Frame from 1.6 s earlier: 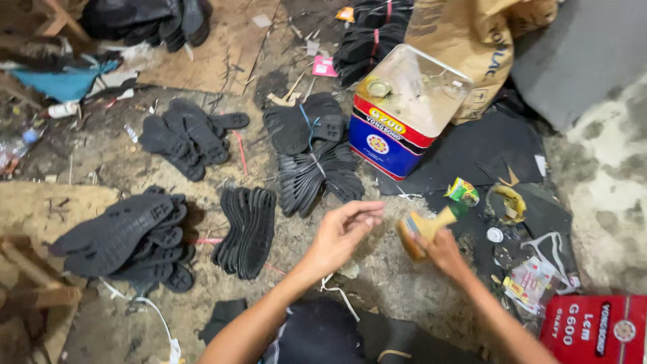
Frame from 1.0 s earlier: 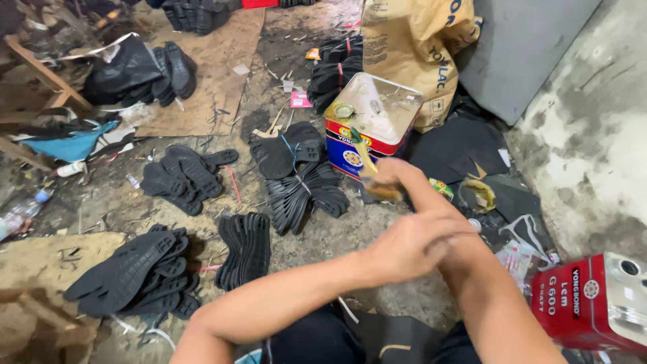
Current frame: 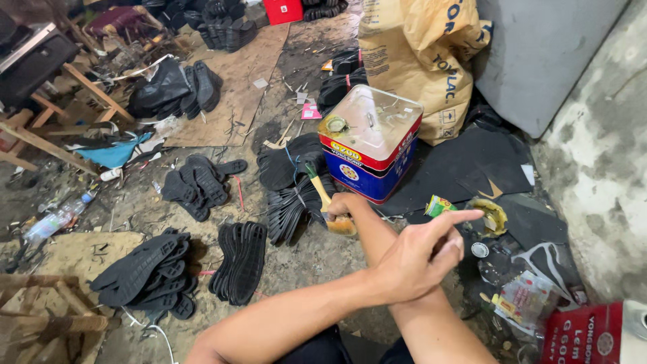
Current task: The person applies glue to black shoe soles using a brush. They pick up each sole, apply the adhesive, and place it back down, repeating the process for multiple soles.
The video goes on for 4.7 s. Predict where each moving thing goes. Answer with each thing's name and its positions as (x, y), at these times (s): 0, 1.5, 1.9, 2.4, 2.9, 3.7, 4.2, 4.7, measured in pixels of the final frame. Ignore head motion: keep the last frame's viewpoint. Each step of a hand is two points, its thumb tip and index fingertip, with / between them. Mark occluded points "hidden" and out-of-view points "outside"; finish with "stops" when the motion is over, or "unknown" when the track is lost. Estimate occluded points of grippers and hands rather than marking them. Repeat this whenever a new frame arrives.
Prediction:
wide wooden paintbrush: (327, 200) (305, 189) (304, 186) (304, 184) (306, 183) (308, 181) stops
left hand: (454, 249)/(475, 211) (357, 244)/(372, 236) (357, 246)/(372, 240) (355, 249)/(370, 241) (355, 248)/(370, 243) (355, 251)/(371, 242) stops
right hand: (356, 237)/(335, 207) (318, 211)/(315, 202) (315, 210)/(313, 201) (312, 211)/(314, 201) (315, 209)/(317, 201) (316, 208)/(320, 201) stops

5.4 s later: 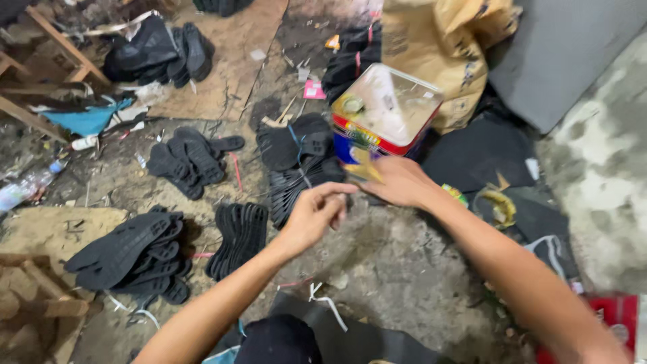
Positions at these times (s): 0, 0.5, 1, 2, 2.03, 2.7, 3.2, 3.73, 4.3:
wide wooden paintbrush: (364, 164) (438, 265) (420, 266) (378, 283) (388, 266) (382, 267) (371, 290) (452, 261) (440, 252)
black shoe sole: (254, 241) (245, 245) (253, 245) (390, 262) (387, 265) (389, 265) (390, 264) (390, 263) (381, 262)
left hand: (339, 197)/(352, 190) (270, 217)/(256, 199) (270, 220)/(267, 207) (361, 326)/(365, 301) (362, 326)/(365, 302) (363, 328)/(365, 305) (363, 329)/(363, 307) (399, 264)/(390, 246) (358, 290)/(357, 275)
right hand: (366, 188)/(378, 180) (417, 271)/(419, 270) (404, 269)/(409, 267) (381, 277)/(384, 267) (389, 264)/(394, 257) (387, 268)/(380, 251) (378, 283)/(373, 269) (427, 248)/(433, 246) (416, 245)/(421, 240)

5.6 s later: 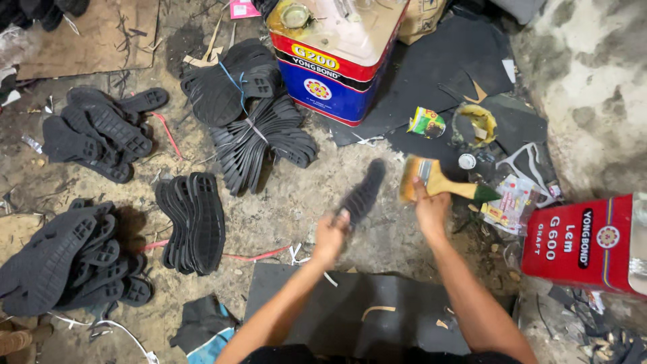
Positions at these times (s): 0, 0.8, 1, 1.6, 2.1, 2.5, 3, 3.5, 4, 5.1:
wide wooden paintbrush: (442, 183) (471, 169) (474, 171) (468, 171) (359, 226) (417, 178) (429, 182) (384, 170) (390, 151) (389, 159)
black shoe sole: (362, 196) (357, 201) (243, 123) (368, 217) (353, 228) (380, 208) (353, 208) (353, 210) stops
left hand: (346, 212)/(346, 218) (343, 232)/(349, 214) (243, 176)/(228, 159) (353, 254)/(368, 239) (331, 245)/(334, 239) (360, 242)/(351, 212) (346, 243)/(341, 226) (345, 277)/(346, 251) (344, 276)/(347, 251) (333, 283)/(335, 251)
right hand: (416, 177)/(423, 172) (441, 159)/(449, 155) (445, 159)/(451, 154) (437, 161)/(450, 151) (356, 223)/(357, 211) (395, 178)/(394, 176) (402, 177)/(402, 179) (374, 186)/(378, 176) (371, 159)/(378, 153) (376, 164)/(383, 161)

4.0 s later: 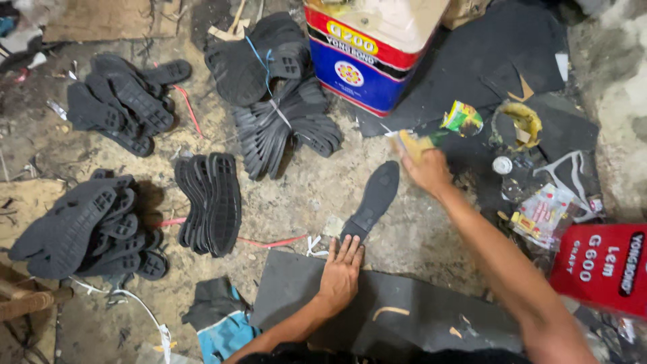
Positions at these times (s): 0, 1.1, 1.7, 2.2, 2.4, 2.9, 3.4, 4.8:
wide wooden paintbrush: (418, 146) (415, 153) (441, 164) (403, 160) (391, 169) (415, 178) (416, 180) (427, 149)
black shoe sole: (373, 202) (371, 207) (374, 200) (360, 200) (353, 207) (191, 123) (108, 92) (108, 92)
black shoe sole: (224, 204) (224, 204) (224, 204) (224, 204) (224, 204) (224, 204) (218, 206) (379, 194)
left hand: (355, 269)/(361, 244) (345, 275)/(349, 243) (359, 242)/(357, 222) (341, 237)/(334, 217) (341, 236)/(335, 218) (195, 154)/(185, 137) (233, 162)/(228, 150) (361, 263)/(361, 239)
right hand: (397, 152)/(404, 146) (400, 158)/(408, 155) (415, 172)/(426, 180) (386, 174)/(394, 169) (387, 169)/(396, 161) (398, 181)/(407, 180) (400, 183)/(409, 186) (410, 163)/(417, 172)

